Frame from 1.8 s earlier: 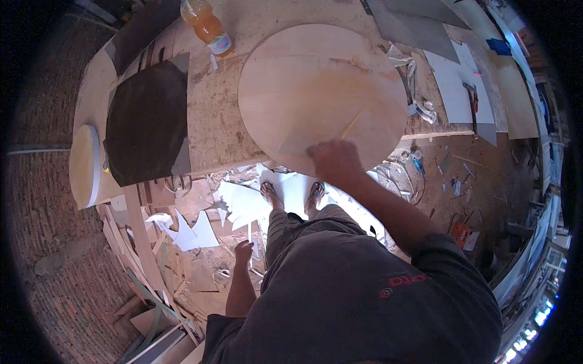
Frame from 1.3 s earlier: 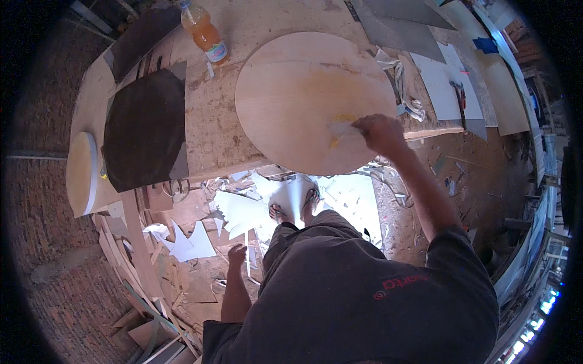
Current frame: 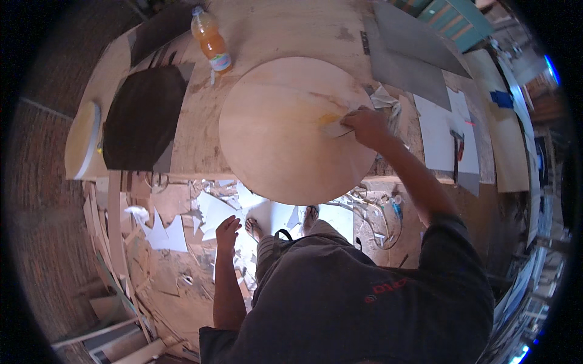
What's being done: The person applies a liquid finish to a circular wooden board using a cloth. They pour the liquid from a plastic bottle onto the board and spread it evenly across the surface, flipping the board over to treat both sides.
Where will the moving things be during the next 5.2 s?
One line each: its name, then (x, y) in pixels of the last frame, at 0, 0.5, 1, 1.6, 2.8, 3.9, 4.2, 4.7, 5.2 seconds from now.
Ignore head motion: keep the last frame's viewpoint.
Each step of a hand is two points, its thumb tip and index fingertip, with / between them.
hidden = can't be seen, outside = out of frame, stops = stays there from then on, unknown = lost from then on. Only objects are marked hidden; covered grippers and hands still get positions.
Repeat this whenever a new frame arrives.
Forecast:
flat spreader card: (337, 127) (336, 119) (377, 119) (356, 126) (370, 167) (358, 176) (386, 156) (368, 118) (382, 143)
left hand: (236, 220)/(234, 216) (262, 214)/(264, 212) (256, 213)/(264, 213) (256, 194)/(269, 193) (257, 191)/(270, 191) (251, 189)/(262, 186) (251, 190)/(261, 186) (248, 194)/(256, 189) (245, 192)/(257, 191)
right hand: (356, 126)/(345, 122) (354, 113)/(345, 113) (392, 118)/(380, 113) (372, 128)/(359, 127) (378, 169)/(367, 167) (382, 180)/(369, 174) (395, 159)/(383, 153) (385, 120)/(371, 116) (401, 136)/(387, 135)

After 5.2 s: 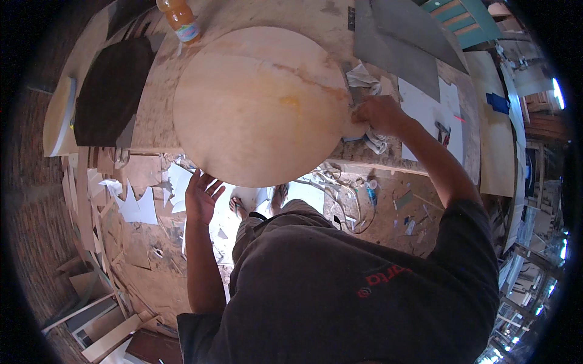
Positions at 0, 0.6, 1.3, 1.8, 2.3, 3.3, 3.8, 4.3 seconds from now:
flat spreader card: (352, 126) (335, 94) (310, 123) (296, 77) (271, 177) (230, 164) (232, 109) (219, 118)
left hand: (196, 171)/(211, 169) (199, 172)/(211, 167) (202, 167)/(215, 164) (199, 165)/(212, 165) (197, 161)/(214, 162) (180, 138)/(201, 148) (171, 129)/(196, 137) (165, 132)/(197, 137)
right hand: (375, 120)/(358, 117) (347, 108)/(343, 102) (316, 128)/(306, 121) (312, 95)/(310, 89) (281, 181)/(280, 174) (246, 173)/(245, 168) (244, 117)/(244, 109) (226, 132)/(230, 129)

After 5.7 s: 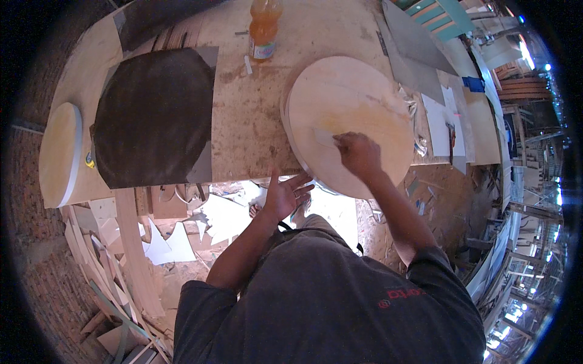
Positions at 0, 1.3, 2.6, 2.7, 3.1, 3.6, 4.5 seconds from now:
round wooden board: (351, 126) (351, 126) (353, 136) (353, 135) (360, 138) (350, 134) (343, 136)
flat spreader card: (328, 137) (323, 117) (402, 184) (403, 183) (415, 180) (405, 126) (428, 162)
left hand: (272, 165)/(308, 175) (268, 134)/(282, 146) (290, 89)/(285, 99) (295, 84)/(290, 96) (302, 76)/(300, 94) (271, 135)/(279, 139) (260, 174)/(257, 177)
right hand: (343, 140)/(341, 134) (343, 130)/(337, 122) (411, 195)/(403, 183) (413, 195)/(404, 183) (422, 189)/(415, 176) (418, 130)/(407, 125) (418, 171)/(424, 163)

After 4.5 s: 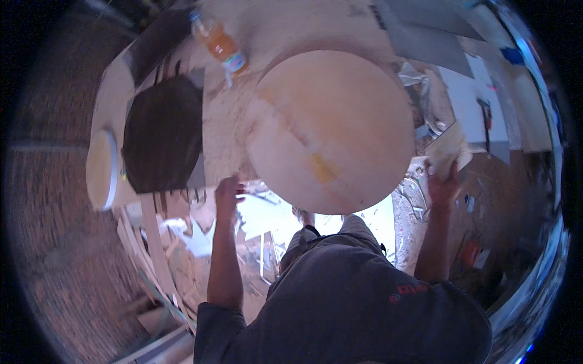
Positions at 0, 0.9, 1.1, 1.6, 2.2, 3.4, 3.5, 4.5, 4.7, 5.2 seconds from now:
round wooden board: (330, 132) (339, 129) (338, 129) (339, 123) stops
flat spreader card: (447, 150) (421, 130) (417, 116) (405, 119) (369, 219) (373, 216) (375, 213) (391, 169) (410, 183) (400, 110)
left hand: (239, 181)/(242, 183) (271, 177)/(278, 182) (289, 186)/(294, 190) (299, 179)/(304, 184) (301, 174)/(308, 183) (291, 179)/(305, 184) (292, 179)/(305, 184) (303, 189)/(311, 190) (305, 187)/(313, 187) (310, 195)/(317, 191)
right hand: (435, 163)/(444, 152) (414, 161)/(422, 144) (431, 129)/(427, 120) (416, 128)/(413, 118) (390, 211)/(380, 206) (394, 211)/(382, 208) (397, 205)/(386, 201) (411, 170)/(400, 166) (422, 178)/(415, 174) (418, 115)/(406, 110)

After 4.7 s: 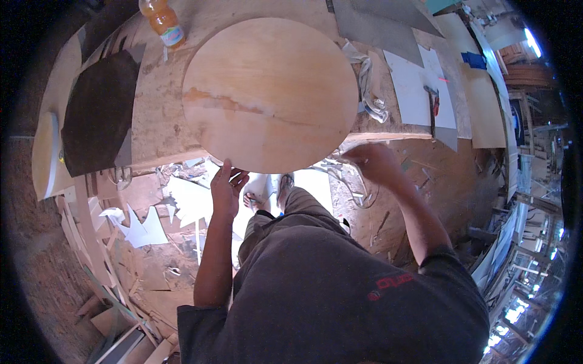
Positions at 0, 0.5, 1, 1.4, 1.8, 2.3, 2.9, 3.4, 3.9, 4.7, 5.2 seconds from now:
flat spreader card: (341, 157) (335, 84) (361, 99) (332, 85) (353, 125) (326, 92) (270, 101) (273, 107) (271, 124) (373, 108) (375, 199)
left hand: (227, 161)/(236, 163) (231, 169)/(240, 167) (230, 169)/(239, 169) (230, 170)/(238, 170) (230, 168)/(239, 168) (232, 168)/(241, 169) (224, 164)/(233, 162) (230, 176)/(231, 157) (222, 182)/(225, 163) (159, 55)/(137, 51) (175, 21)/(169, 15)
right hand: (355, 153)/(347, 149) (354, 90)/(341, 85) (371, 100)/(357, 98) (355, 93)/(342, 89) (367, 124)/(353, 123) (342, 102)/(337, 99) (293, 112)/(291, 104) (286, 110)/(283, 105) (286, 141)/(283, 130) (371, 125)/(375, 117) (372, 210)/(377, 208)

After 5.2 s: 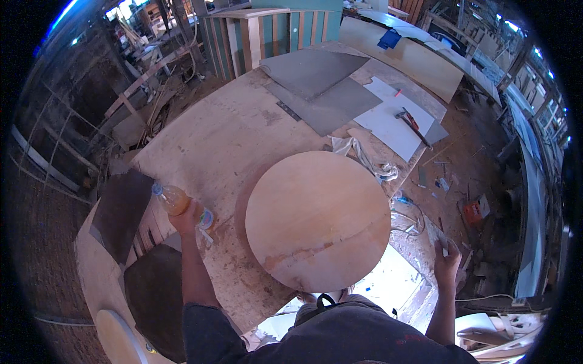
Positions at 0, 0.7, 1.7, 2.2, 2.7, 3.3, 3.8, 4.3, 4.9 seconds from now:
flat spreader card: (436, 236) (433, 202) (454, 222) (423, 241) (335, 253) (340, 228) (333, 290) (308, 251) (299, 295)
plastic bottle of amber liquid: (180, 204) (206, 239) (288, 244) (270, 240) (261, 236) (199, 223) stops
left hand: (196, 203)/(185, 199) (229, 245)/(204, 226) (270, 251)/(274, 228) (257, 246)/(259, 224) (262, 255)/(255, 230) (213, 227)/(198, 216) (213, 231)/(200, 220) (216, 231)/(198, 218) (216, 236)/(183, 227)
right hand: (440, 243)/(441, 239) (433, 207)/(435, 199) (454, 226)/(455, 221) (421, 255)/(423, 244) (354, 268)/(347, 253) (353, 237)/(345, 231) (350, 293)/(339, 288) (327, 255)/(318, 245) (319, 296)/(311, 292)

